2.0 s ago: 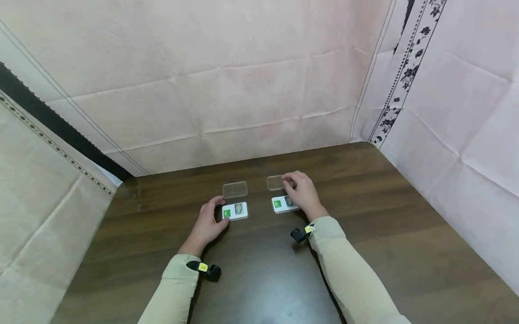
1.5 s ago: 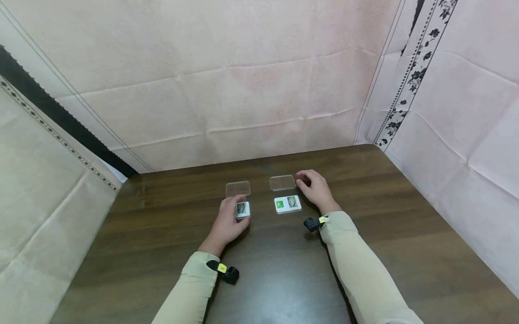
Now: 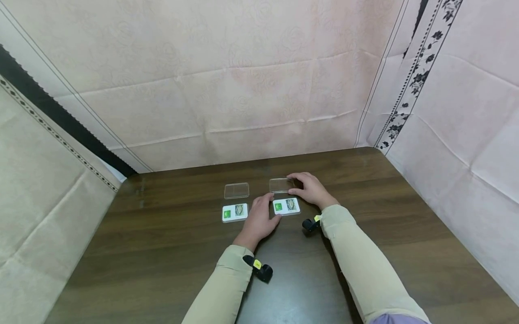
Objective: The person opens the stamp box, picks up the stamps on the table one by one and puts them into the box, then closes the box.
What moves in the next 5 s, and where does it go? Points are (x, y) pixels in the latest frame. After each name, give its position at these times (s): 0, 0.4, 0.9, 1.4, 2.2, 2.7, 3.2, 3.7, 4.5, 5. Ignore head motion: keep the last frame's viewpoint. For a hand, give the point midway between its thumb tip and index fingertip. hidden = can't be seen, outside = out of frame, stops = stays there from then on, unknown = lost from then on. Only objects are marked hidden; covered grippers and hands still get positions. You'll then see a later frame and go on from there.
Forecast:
clear plastic box lid: (282, 184) (286, 189) (287, 196) (286, 203) stops
right hand: (286, 184) (290, 188) (292, 195) (292, 199) unknown

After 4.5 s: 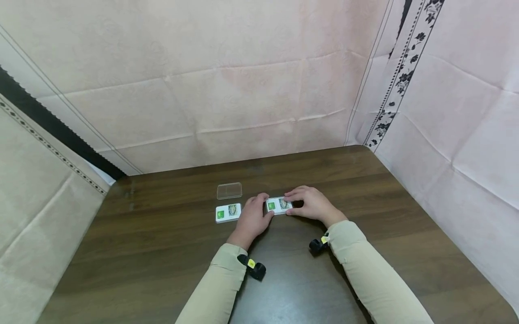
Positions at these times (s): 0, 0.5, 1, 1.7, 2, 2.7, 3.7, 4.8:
clear plastic box lid: (230, 191) (230, 191) (230, 191) (230, 191) (230, 191) (230, 192) (230, 195) (227, 211)
left hand: (270, 204) (271, 203) (266, 199) (228, 202) (221, 207) (217, 211) stops
right hand: (283, 205) (283, 206) (281, 202) (267, 195) (256, 194) (236, 191) (235, 195) (232, 211)

